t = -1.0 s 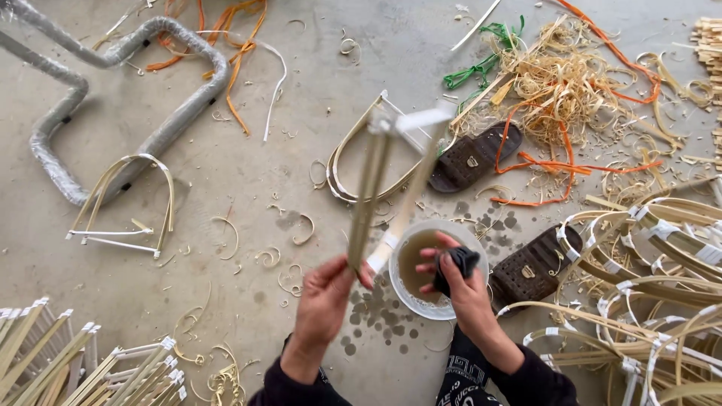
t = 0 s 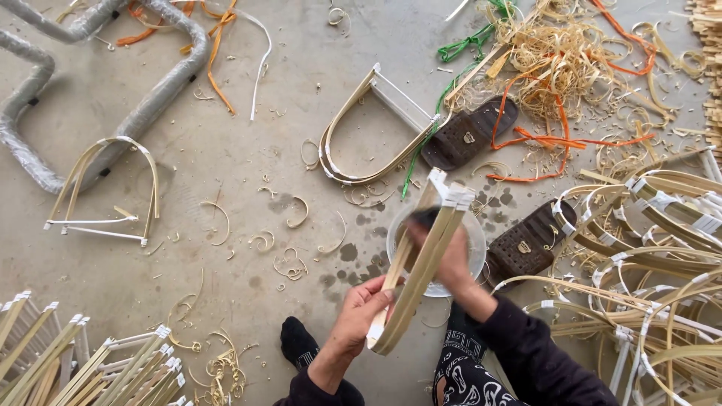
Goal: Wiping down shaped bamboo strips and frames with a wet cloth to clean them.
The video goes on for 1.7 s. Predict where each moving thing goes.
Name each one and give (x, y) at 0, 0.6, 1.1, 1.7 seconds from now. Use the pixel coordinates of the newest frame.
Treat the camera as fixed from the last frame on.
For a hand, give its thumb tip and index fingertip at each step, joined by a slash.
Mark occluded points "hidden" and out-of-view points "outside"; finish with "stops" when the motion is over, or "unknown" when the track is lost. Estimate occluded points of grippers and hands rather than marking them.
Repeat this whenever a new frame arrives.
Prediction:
U-shaped bamboo frame with white crossbars: (420, 257) (449, 282) (335, 214) (380, 239)
dark wet cloth: (425, 221) (443, 211) (438, 233) (392, 257)
left hand: (392, 291)/(403, 279) (401, 289)/(416, 276) (266, 254)/(304, 268) (360, 316)/(370, 299)
right hand: (409, 230)/(410, 225) (431, 205)/(433, 207) (419, 235)/(409, 225) (380, 261)/(379, 248)

